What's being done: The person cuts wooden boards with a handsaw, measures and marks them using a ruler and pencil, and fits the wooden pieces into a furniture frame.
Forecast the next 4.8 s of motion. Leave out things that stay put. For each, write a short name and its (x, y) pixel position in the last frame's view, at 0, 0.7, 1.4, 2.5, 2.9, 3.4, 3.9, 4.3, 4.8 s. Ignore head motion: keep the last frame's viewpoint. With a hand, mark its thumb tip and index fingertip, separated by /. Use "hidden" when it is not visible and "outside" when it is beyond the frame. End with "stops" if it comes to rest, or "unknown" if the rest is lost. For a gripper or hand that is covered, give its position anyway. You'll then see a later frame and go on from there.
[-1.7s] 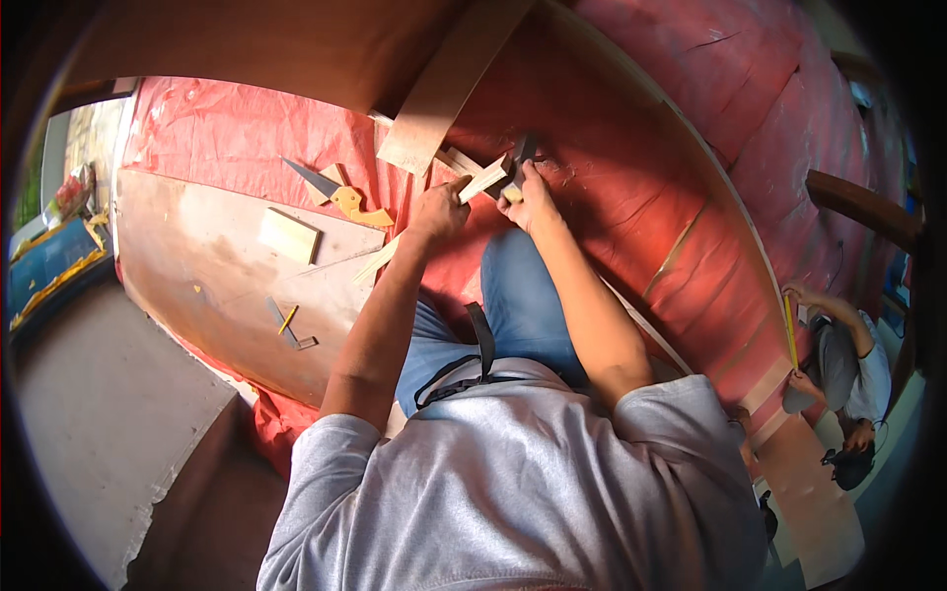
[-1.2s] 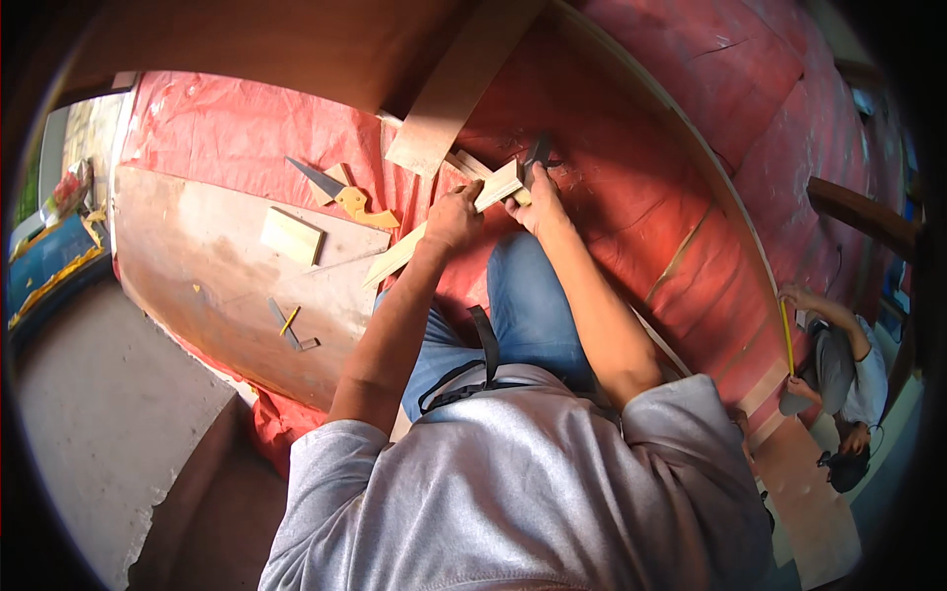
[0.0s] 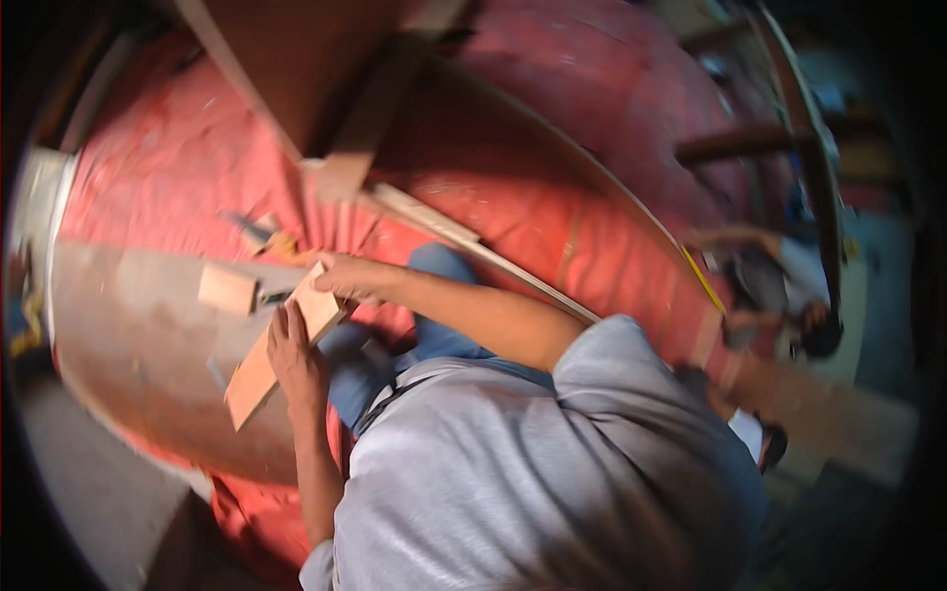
short wooden board: (284, 343) (597, 270) (640, 286) (642, 272) stops
long plywood strip: (385, 92) (385, 92) (385, 92) (385, 92) (385, 92) (385, 92) (405, 72) (394, 75) (394, 75)
left hand: (303, 340)/(292, 295) (474, 275)/(507, 231) (301, 377)/(277, 360) (310, 372)/(288, 364) (308, 356)/(287, 353) (309, 192)/(315, 203) (336, 206)/(330, 210) (316, 231)/(324, 238) (244, 335)/(245, 339)
right hand: (306, 275)/(305, 277) (591, 312)/(579, 300) (641, 320)/(628, 321) (639, 304)/(647, 297) (585, 237)/(585, 227) (534, 309)/(534, 307) (583, 295)/(584, 295) (609, 319)/(622, 322) (602, 311)/(624, 312)

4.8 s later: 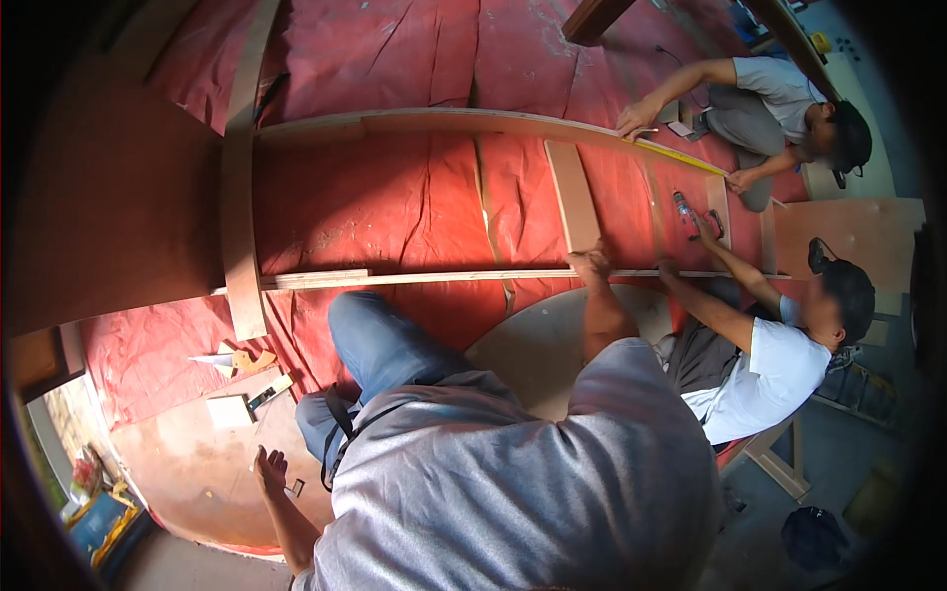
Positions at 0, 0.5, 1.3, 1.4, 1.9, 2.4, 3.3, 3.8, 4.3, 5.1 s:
long plywood strip: (238, 170) (238, 170) (260, 176) (264, 156) (262, 186) (276, 213) (233, 189) (249, 142) (221, 129) (296, 357)
left hand: (255, 440)/(263, 440) (265, 406)/(271, 406) (291, 318)/(293, 322) (281, 322)/(288, 330) (279, 367)/(286, 369) (277, 393)/(275, 390) (299, 465)/(290, 469) (271, 361)/(255, 356) unknown
right hand: (568, 254)/(598, 240) (592, 231)/(605, 224) (306, 251)/(309, 244) (279, 237)/(290, 242) (270, 278)/(276, 274) (272, 216)/(273, 219) (234, 266)/(234, 289) (151, 170)/(157, 209) (149, 191)/(174, 187) (252, 317)/(266, 290)

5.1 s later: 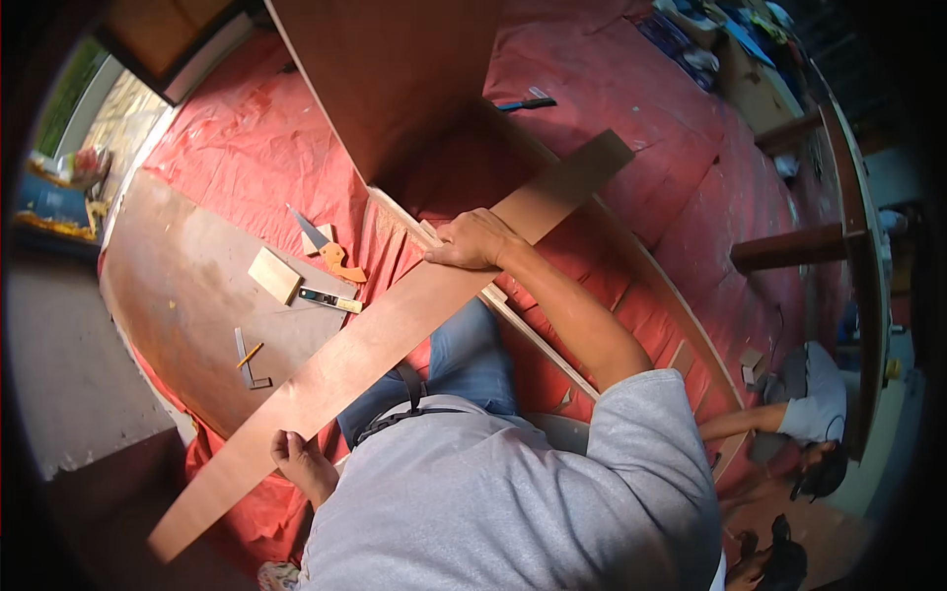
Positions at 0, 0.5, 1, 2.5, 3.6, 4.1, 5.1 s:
long plywood strip: (414, 307) (354, 288) (459, 19) (456, 179) (474, 117) stops
yellow pencil: (250, 355) (250, 355) (250, 355) (250, 355) (250, 355) (250, 355) (454, 204)
left hand: (288, 427)/(280, 423) (197, 439)/(182, 433) unknown
right hand: (432, 252)/(452, 244) (460, 191)/(480, 189) (536, 33)/(530, 20) (462, 170)/(443, 176) (499, 137)/(487, 139) (440, 298)/(438, 301) (442, 218)/(433, 210)

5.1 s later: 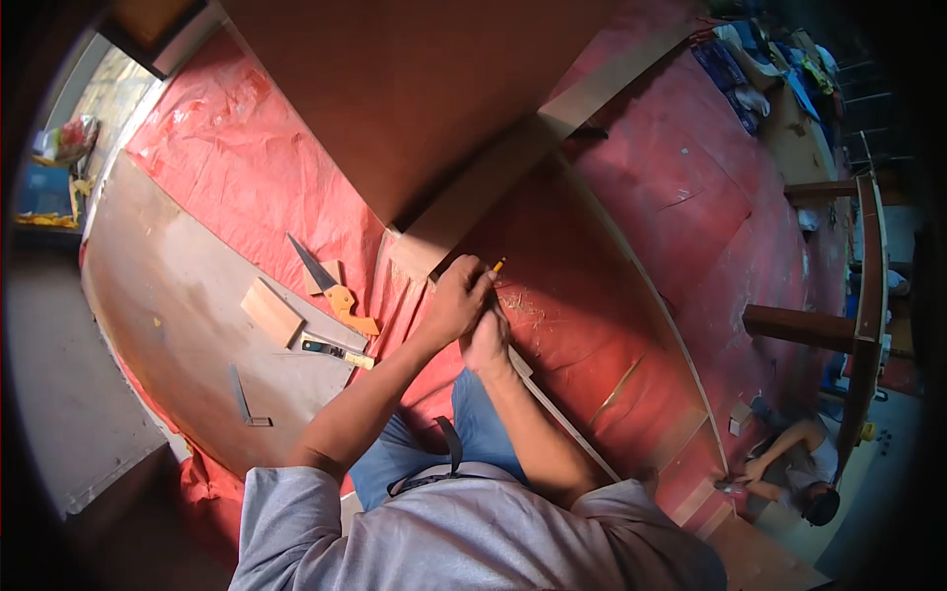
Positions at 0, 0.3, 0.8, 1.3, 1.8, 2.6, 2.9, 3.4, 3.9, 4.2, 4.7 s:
long plywood strip: (525, 145) (525, 145) (510, 156) (506, 157) (519, 141) (512, 154) (517, 149) (517, 139) (519, 137) (507, 140) (520, 137)
yellow pencil: (494, 270) (528, 264) (496, 209) (529, 254) (530, 215) hidden hidden hidden hidden hidden hidden
left hand: (489, 269)/(483, 272) (518, 265)/(510, 264) (403, 264)/(379, 240) (434, 216)/(430, 191) (430, 207)/(425, 188) (413, 247)/(383, 247) (423, 236)/(399, 239) (409, 231)/(386, 233) (416, 220)/(381, 235) (411, 215)/(403, 232) (421, 214)/(419, 232)
right hand: (479, 289)/(467, 273) (515, 276)/(507, 264) (484, 205)/(479, 209) (503, 258)/(501, 264) (513, 216)/(517, 213) (519, 110)/(508, 103) (519, 108)/(508, 100) stops

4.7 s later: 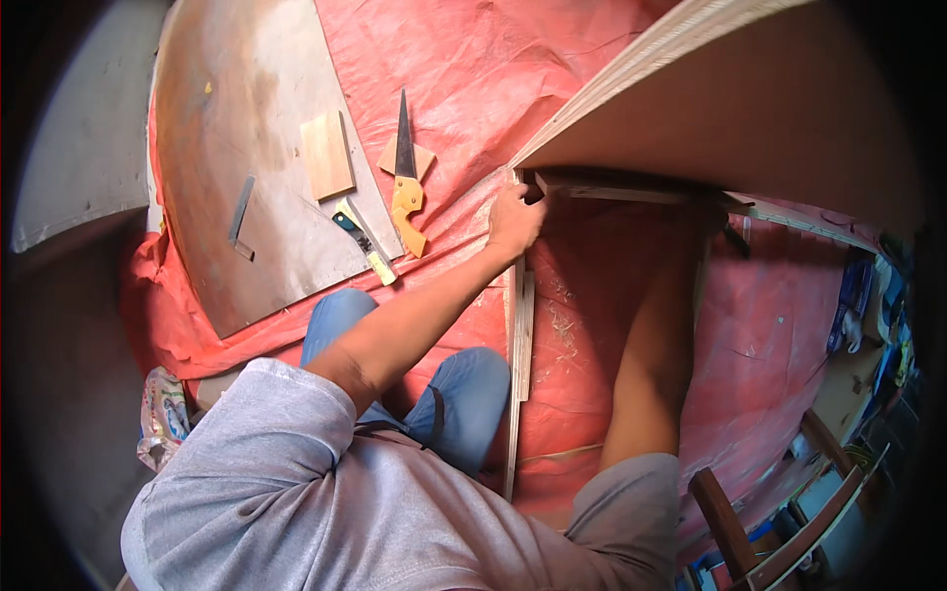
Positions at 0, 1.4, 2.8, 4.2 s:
long plywood strip: (695, 198) (681, 179) (677, 179) (705, 189)
left hand: (559, 187)/(539, 197) (531, 159)/(520, 170) (514, 152)/(502, 163) (536, 167)/(526, 161)
right hand: (735, 186)/(728, 162) (705, 195)/(688, 156) (709, 198)/(705, 187) (611, 278)/(610, 276)

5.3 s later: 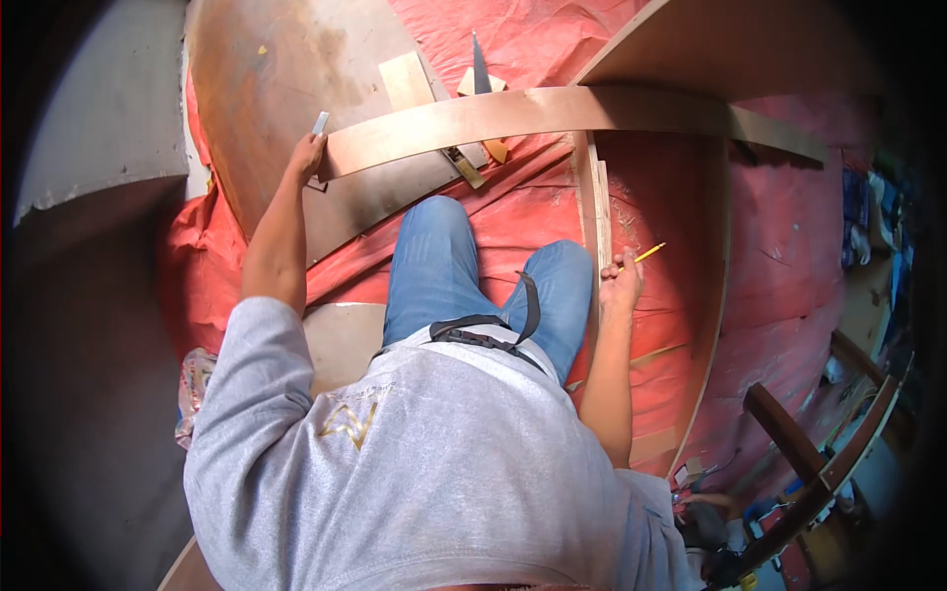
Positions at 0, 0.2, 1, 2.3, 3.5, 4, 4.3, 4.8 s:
long plywood strip: (592, 108) (589, 109) (579, 112) (570, 131) stops
yellow pencil: (642, 256) (623, 253) (591, 246) stops
metal try square: (318, 133) (318, 133) (318, 133) (419, 115) (499, 156) stops
left hand: (322, 129)/(323, 137) (337, 130)/(334, 133) (443, 97)/(423, 76) (393, 96)/(389, 88) (485, 129)/(471, 120) stops
right hand: (631, 246)/(628, 244) (609, 248)/(606, 246) (580, 242)/(574, 239) (578, 247)/(572, 244) (588, 248)/(580, 242) stops

